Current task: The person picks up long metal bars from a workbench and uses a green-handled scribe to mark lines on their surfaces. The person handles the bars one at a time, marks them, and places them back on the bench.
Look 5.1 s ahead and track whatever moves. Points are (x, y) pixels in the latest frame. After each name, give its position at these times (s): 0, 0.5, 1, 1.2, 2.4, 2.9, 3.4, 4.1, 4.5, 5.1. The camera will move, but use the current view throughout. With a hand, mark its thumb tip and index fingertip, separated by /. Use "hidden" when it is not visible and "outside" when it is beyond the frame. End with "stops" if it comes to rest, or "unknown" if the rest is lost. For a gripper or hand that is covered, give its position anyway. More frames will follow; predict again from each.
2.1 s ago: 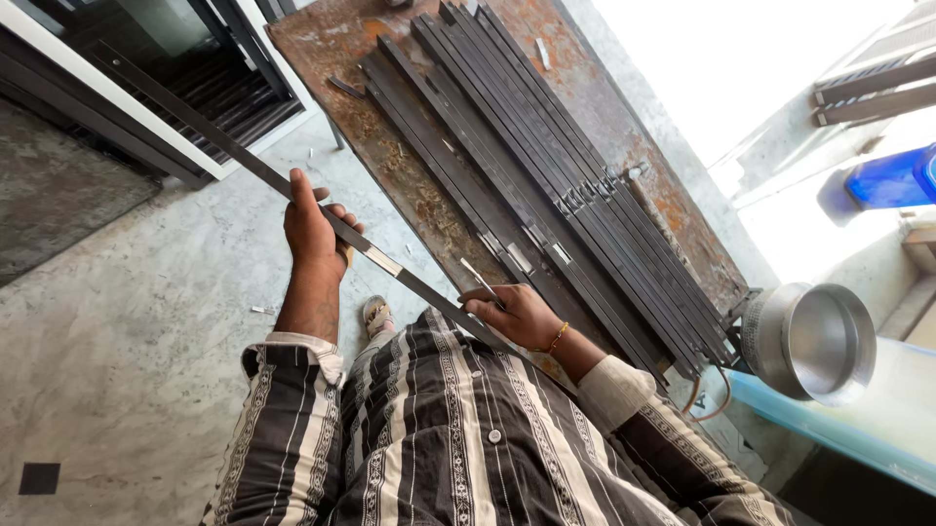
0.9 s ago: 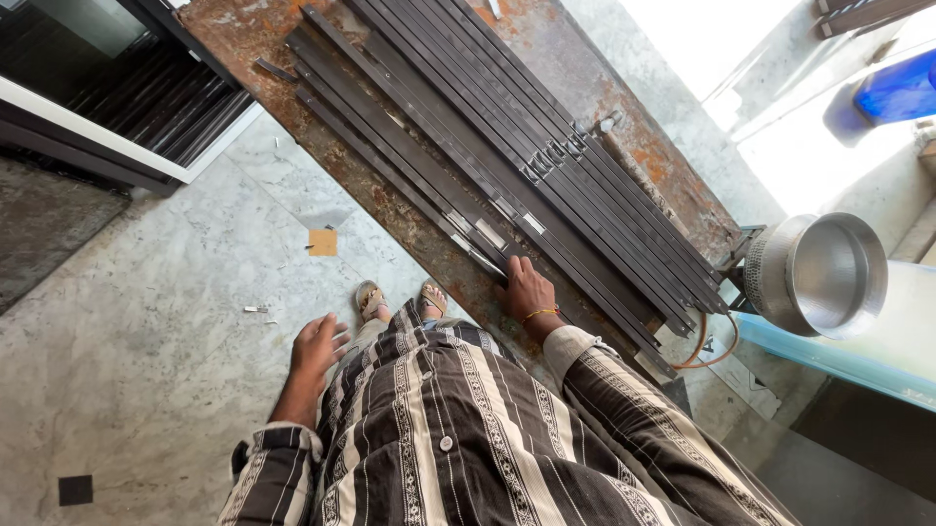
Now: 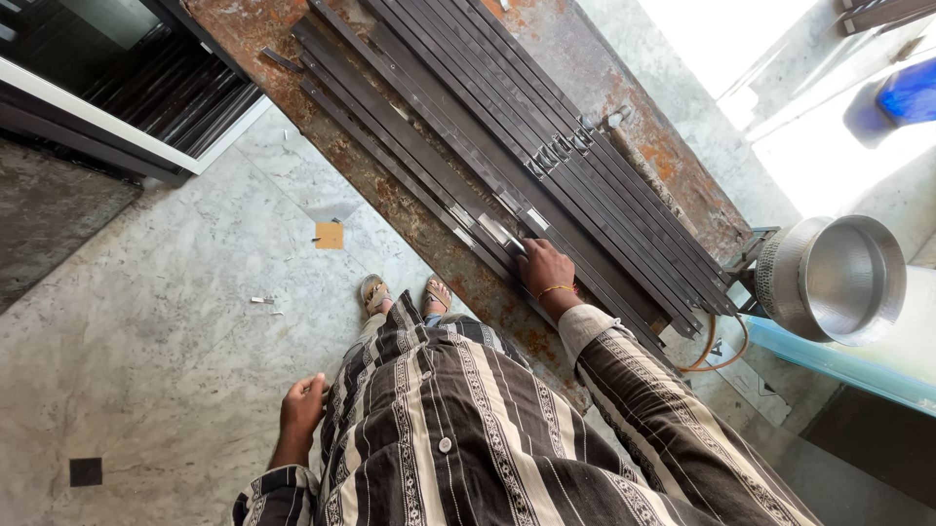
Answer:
green-handled scribe: (521, 248) (509, 234) (499, 227) (495, 230) (475, 241) (481, 279) (538, 235) (513, 271) (514, 196) (504, 203)
long dark metal bar: (464, 237) (464, 237) (464, 237) (464, 237) (457, 241) (462, 277) stops
long dark metal bar: (461, 216) (461, 216) (461, 216) (461, 216) (450, 224) (452, 262) stops
long dark metal bar: (493, 229) (492, 237) (482, 232) (482, 231) (473, 233) (481, 272) (483, 280) stops
long dark metal bar: (506, 202) (506, 202) (506, 202) (506, 202) (506, 202) (506, 202) (506, 210) (470, 257) stops
long dark metal bar: (538, 219) (538, 219) (538, 219) (538, 219) (538, 219) (538, 219) (532, 228) (500, 270) stops
long dark metal bar: (525, 184) (525, 184) (525, 184) (525, 184) (525, 184) (525, 184) (525, 184) (525, 184) (513, 183) (500, 205)
left hand: (323, 371)/(324, 375) (320, 377)/(322, 381) (321, 376)/(322, 380) (320, 378)/(322, 382) (320, 385)/(321, 389) (319, 387)/(320, 392) (319, 387)/(318, 392) (317, 380)/(316, 384) (310, 389)/(311, 393) (309, 398)/(308, 404)
right hand: (519, 259)/(524, 242) (488, 252)/(513, 248) (496, 238)/(498, 225) (499, 241)/(497, 237) (469, 266)/(487, 238) (476, 306)/(496, 267) (532, 256)/(547, 234) (509, 282)/(515, 271) (507, 212)/(530, 187) (505, 213)/(517, 217)

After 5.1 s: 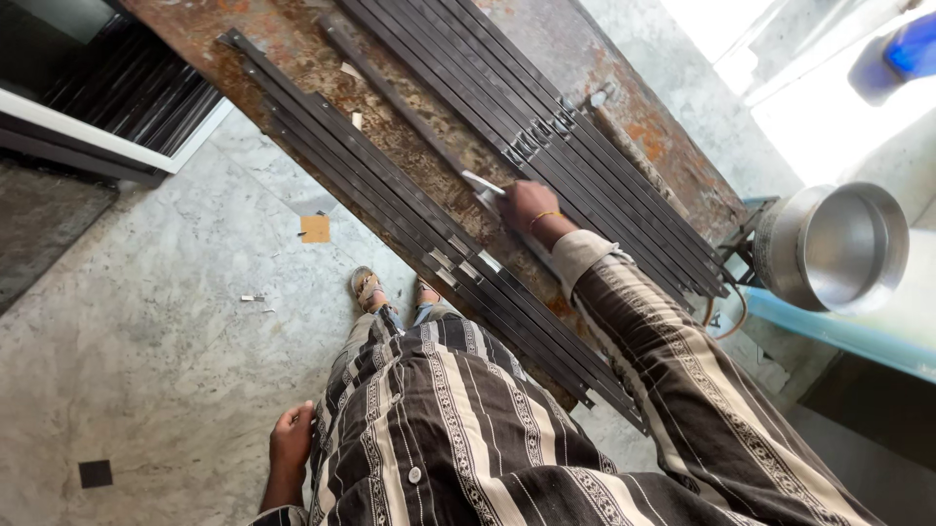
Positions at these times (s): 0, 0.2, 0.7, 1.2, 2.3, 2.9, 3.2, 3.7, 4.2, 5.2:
green-handled scribe: (494, 188) (486, 216) (565, 215) (562, 241) (547, 318) (577, 366) (546, 339) (540, 321) (537, 335) (491, 320)
long dark metal bar: (486, 197) (491, 215) (561, 214) (561, 214) hidden hidden hidden hidden hidden hidden
long dark metal bar: (515, 156) (515, 156) (517, 164) (499, 201) (485, 271) (471, 248) (473, 247) (474, 259) (477, 264) (475, 248)
left hand: (309, 397)/(309, 402) (309, 371)/(307, 374) (303, 350)/(300, 355) (343, 311)/(339, 305) (491, 164)/(542, 186) (451, 118)/(518, 158) (459, 112)/(502, 168) (463, 128)/(500, 181) (471, 135)/(499, 190) (453, 107)/(492, 163)
right hand: (497, 199)/(509, 202) (489, 230)/(494, 227) (569, 209)/(576, 198) (557, 246)/(567, 235) (558, 342)/(556, 314) (585, 422)/(590, 364) (552, 380)/(565, 346) (555, 374)/(553, 336) (545, 375)/(539, 332) (509, 325)/(521, 319)

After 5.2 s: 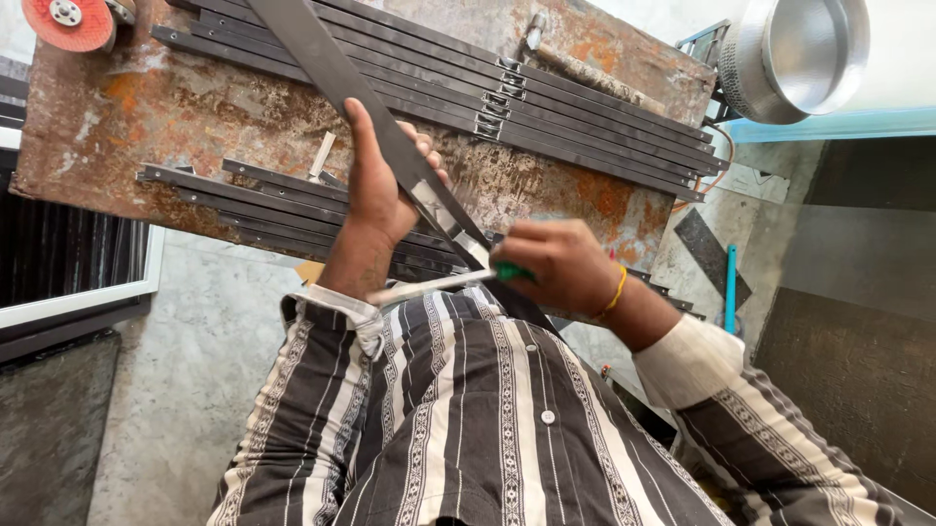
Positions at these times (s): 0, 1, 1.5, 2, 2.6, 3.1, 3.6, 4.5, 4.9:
green-handled scribe: (475, 276) (576, 175) (556, 167) (537, 234) (588, 204) (590, 184) (571, 224) (541, 296) (532, 286)
long dark metal bar: (442, 216) (471, 227) (464, 237) (471, 240) (477, 248) (487, 262) (497, 264) (489, 246) (492, 254)
small metal offcut strip: hidden (518, 229) (448, 220) (354, 208) stops
left hand: (345, 105)/(409, 137) (395, 126)/(445, 158) (392, 147)/(435, 168) (401, 151)/(445, 170) (405, 155)/(454, 174) (427, 169)/(470, 191) (439, 170)/(484, 195) (465, 161)/(463, 174) (466, 170)/(464, 185)
right hand: (493, 273)/(500, 263) (546, 209)/(547, 207) (539, 202)/(528, 182) (561, 239)/(543, 223) (547, 221)/(548, 209) (544, 226)/(550, 211) (536, 257)/(540, 242) (509, 278)/(490, 264) (504, 286)/(502, 273)

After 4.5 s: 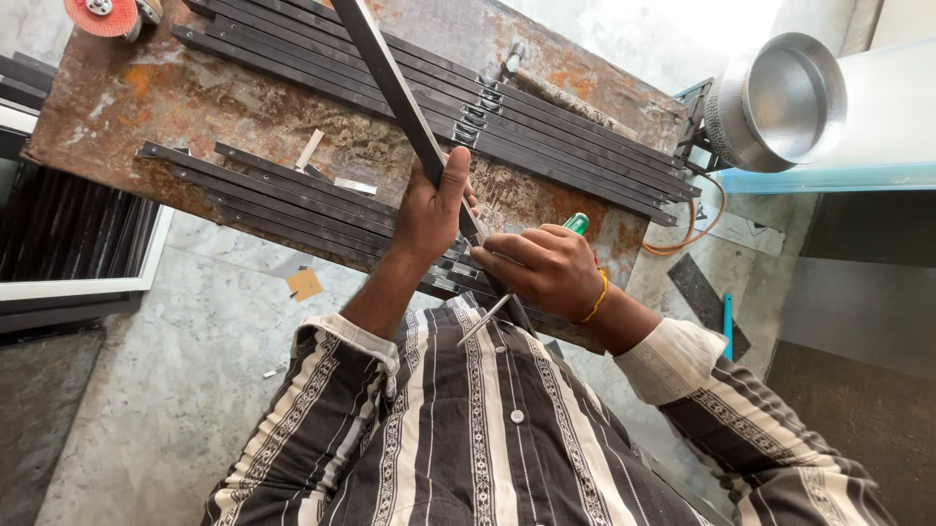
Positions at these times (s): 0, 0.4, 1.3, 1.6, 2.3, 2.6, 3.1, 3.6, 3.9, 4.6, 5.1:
green-handled scribe: (521, 286) (514, 277) (511, 297) (509, 295) (529, 242) (520, 285) (526, 283) (543, 274) (506, 273) (511, 249) (515, 285)
long dark metal bar: (477, 237) (478, 247) (479, 249) (476, 251) (464, 255) (466, 256) (469, 246) (476, 238) (473, 232) (470, 236) (470, 242)
left hand: (461, 155)/(460, 171) (462, 164)/(460, 182) (466, 170)/(461, 189) (458, 173)/(455, 192) (427, 182)/(446, 210) (422, 174)/(443, 201) (428, 153)/(449, 183) (445, 140)/(464, 181) (455, 132)/(455, 167) (463, 145)/(456, 169) (455, 152)/(445, 172)
right hand: (492, 268)/(475, 251) (487, 275)/(486, 262) (487, 275)/(485, 264) (480, 271)/(481, 262) (490, 246)/(487, 241) (484, 292)/(470, 262) (503, 307)/(468, 247) (505, 281)/(474, 242) (477, 262)/(474, 234) (482, 256)/(477, 239) (489, 269)/(479, 259)

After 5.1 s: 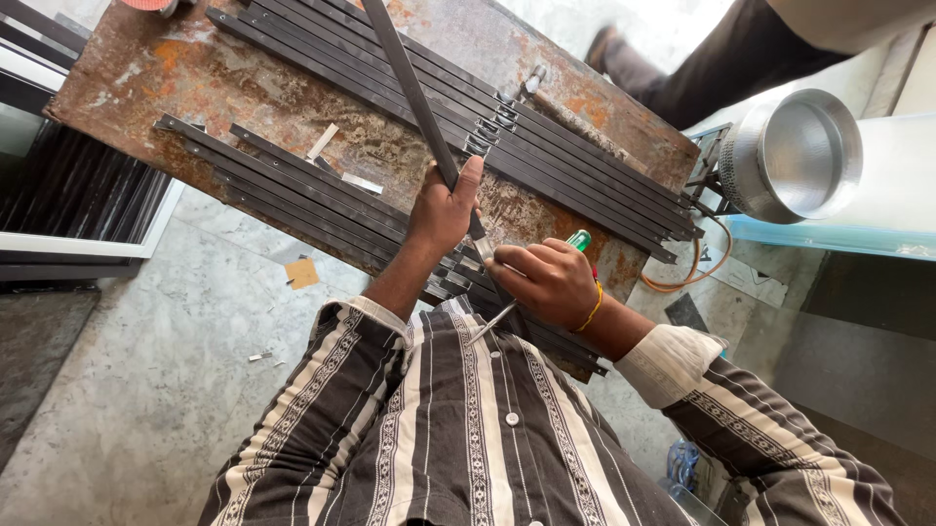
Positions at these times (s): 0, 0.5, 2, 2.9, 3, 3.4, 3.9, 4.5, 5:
green-handled scribe: (524, 295) (519, 301) (509, 234) (514, 257) (510, 252) (491, 170) (484, 173) (598, 269) (548, 278)
long dark metal bar: (484, 248) (486, 252) (394, 237) (470, 236) (471, 236) (463, 238) stops
long dark metal bar: (475, 148) (475, 148) (475, 148) (475, 148) (475, 148) (475, 136) (463, 154) (449, 225) (457, 246)
left hand: (476, 160)/(463, 179) (479, 168)/(467, 187) (332, 155)/(347, 173) (388, 232)/(396, 232) (375, 244)/(387, 245) (361, 278)/(374, 280) (383, 263)/(388, 261) (331, 143)/(398, 150) (342, 138)/(413, 153)
right hand: (499, 277)/(490, 266) (492, 273)/(492, 264) (471, 251)/(475, 250) (519, 269)/(517, 260) (515, 262)/(518, 255) (483, 170)/(485, 164) (480, 179)/(484, 176) (608, 291)/(594, 273) (588, 299)/(550, 267)

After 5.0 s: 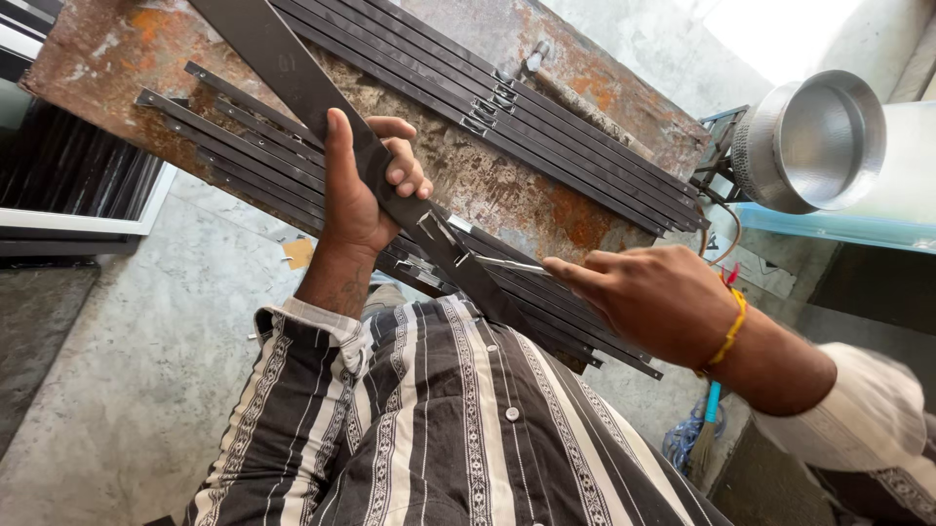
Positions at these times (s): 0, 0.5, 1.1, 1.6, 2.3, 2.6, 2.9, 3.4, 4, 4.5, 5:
green-handled scribe: (544, 270) (538, 253) (533, 296) (518, 318) (528, 278) (526, 264) (540, 249) (539, 248) (533, 250) (522, 251) (512, 259)
long dark metal bar: (443, 240) (443, 238) (463, 254) (445, 243) (440, 244) (446, 248) (445, 249) (496, 209) (490, 222) (481, 226) (465, 247)
left hand: (324, 116)/(402, 133) (338, 105)/(414, 130) (381, 125)/(443, 149) (341, 121)/(411, 138) (323, 135)/(389, 146) (314, 119)/(381, 149) (305, 122)/(379, 159) (454, 185)/(449, 189) (482, 224)/(483, 215) (473, 228)/(471, 218) (415, 175)/(440, 143)
right hand: (584, 293)/(546, 259) (514, 266)/(531, 257) (543, 310)/(519, 282) (521, 337)/(507, 295) (526, 286)/(511, 265) (539, 280)/(525, 253) (517, 285)/(517, 264) (503, 280)/(510, 236) (491, 279)/(511, 236) (482, 273)/(503, 244) (516, 283)/(480, 291)

